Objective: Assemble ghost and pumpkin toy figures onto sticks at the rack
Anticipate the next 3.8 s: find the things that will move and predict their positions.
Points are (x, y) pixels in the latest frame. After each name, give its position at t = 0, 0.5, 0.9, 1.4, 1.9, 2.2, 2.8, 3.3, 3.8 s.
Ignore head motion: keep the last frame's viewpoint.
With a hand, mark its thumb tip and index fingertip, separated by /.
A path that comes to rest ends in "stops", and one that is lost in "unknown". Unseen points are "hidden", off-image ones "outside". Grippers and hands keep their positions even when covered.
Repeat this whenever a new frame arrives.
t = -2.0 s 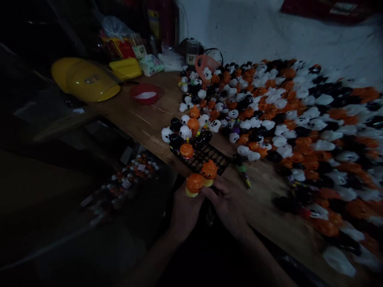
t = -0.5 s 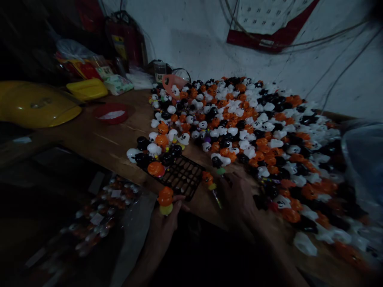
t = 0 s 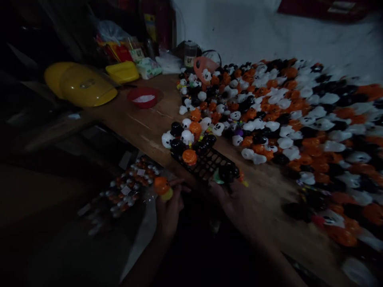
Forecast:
orange pumpkin stick toy with yellow collar: (162, 187) (171, 186) (172, 199) (191, 187) (170, 212) (182, 215) (183, 195) (223, 160) (221, 152)
black figure stick toy with green collar: (227, 172) (213, 163) (207, 166) (200, 166) (204, 166) (204, 166) (204, 166) hidden hidden
left hand: (182, 185)/(182, 181) (188, 186)/(188, 181) (192, 186)/(190, 177) (206, 172)/(195, 157) (194, 184)/(191, 179) (203, 180)/(198, 172) (193, 170)/(190, 162) (203, 161)/(221, 147) (202, 160)/(216, 145)
right hand: (213, 183)/(212, 180) (201, 173)/(202, 175) (203, 178)/(201, 180) (203, 179)/(198, 177) (248, 197)/(256, 191) (253, 191)/(250, 185) (213, 161)/(206, 158) (215, 163)/(208, 167) (220, 159)/(217, 151)

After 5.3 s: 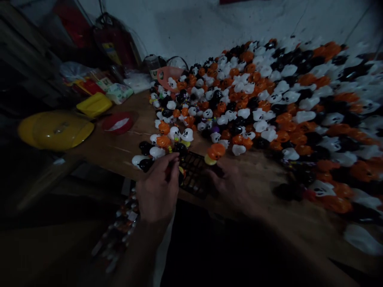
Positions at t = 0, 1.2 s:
orange pumpkin stick toy with yellow collar: (215, 152) (191, 157)
right hand: (209, 172)/(205, 168) (188, 173)/(187, 172)

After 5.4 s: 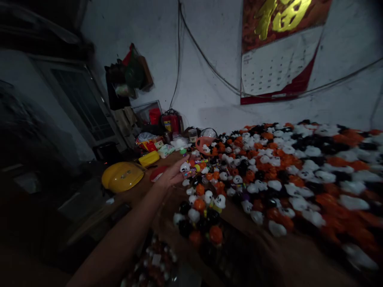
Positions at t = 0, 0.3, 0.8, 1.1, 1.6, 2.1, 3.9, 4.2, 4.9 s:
white ghost stick toy with green collar: (181, 145) (226, 179) (264, 256) (249, 244) (250, 285) (238, 282) hidden (228, 229) (225, 227)
white ghost stick toy with orange collar: (186, 168) (225, 224) outside (304, 261) (277, 248) (249, 217) (223, 200) (232, 191) (237, 198)
orange pumpkin toy on purple stick: (202, 167) (253, 235) (284, 280) outside outside outside (277, 250) hidden hidden
left hand: (191, 157)/(197, 158) (235, 204)/(240, 203) (299, 283)/outside (287, 274)/(295, 286) outside outside (241, 233)/(258, 241) (227, 252)/(231, 239) (224, 218)/(221, 216)
right hand: (249, 245)/(245, 230) (264, 231)/(250, 204) outside outside (284, 262)/(279, 261) (263, 244)/(254, 234) (234, 223)/(230, 222) (240, 216)/(237, 215) (241, 225)/(237, 222)

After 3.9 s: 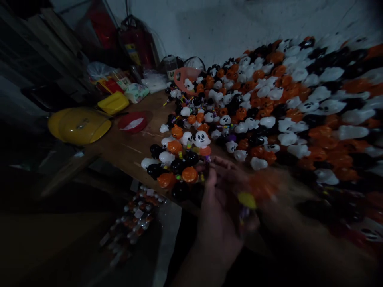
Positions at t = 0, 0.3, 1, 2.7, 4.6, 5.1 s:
white ghost stick toy with green collar: hidden (207, 171) (205, 170) (203, 164) hidden (201, 164)
white ghost stick toy with orange collar: (202, 141) (214, 129) (220, 138) hidden hidden hidden
orange pumpkin toy on purple stick: (261, 187) hidden hidden hidden hidden (131, 243)
left hand: (220, 174)/(239, 179) (198, 201)/(205, 185) (200, 160)/(197, 158) (188, 154)/(192, 156) (204, 156)/(199, 157) (110, 259)/(125, 238)
right hand: (212, 164)/(208, 163) (220, 156)/(217, 155) (220, 165)/(216, 163) (197, 175)/(192, 164) unknown

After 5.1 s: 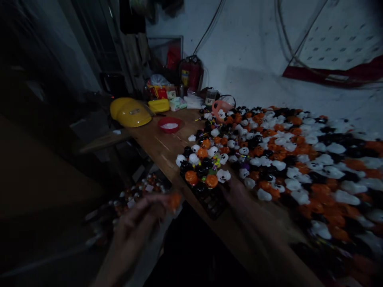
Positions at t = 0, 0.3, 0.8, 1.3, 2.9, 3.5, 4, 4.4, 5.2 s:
orange pumpkin toy on purple stick: (174, 202) (225, 239) (258, 219) (268, 251) (247, 193) (241, 172) (236, 171) (230, 163) (244, 167)
left hand: (164, 203)/(167, 198) (213, 233)/(214, 215) (246, 234)/(246, 240) (219, 225)/(226, 220) (239, 222)/(234, 211) (228, 175)/(232, 164) (223, 175)/(227, 166) (221, 174)/(228, 157) (226, 166)/(230, 153)

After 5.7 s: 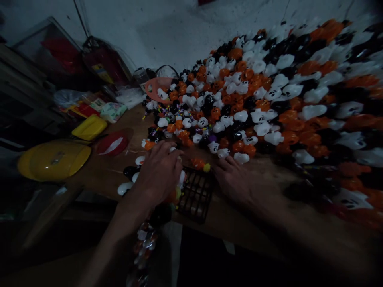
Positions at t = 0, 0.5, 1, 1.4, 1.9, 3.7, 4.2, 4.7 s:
orange pumpkin toy on purple stick: (199, 164) (196, 163) (203, 156) (203, 156) (201, 161) (185, 158) (189, 156) (199, 163)
right hand: (216, 172)/(214, 173) (216, 173)/(213, 170) (214, 172)/(211, 175) (213, 173)/(209, 176) (211, 176)/(214, 173) (190, 171)/(187, 162) (199, 176)/(195, 165) (355, 167)/(355, 161)

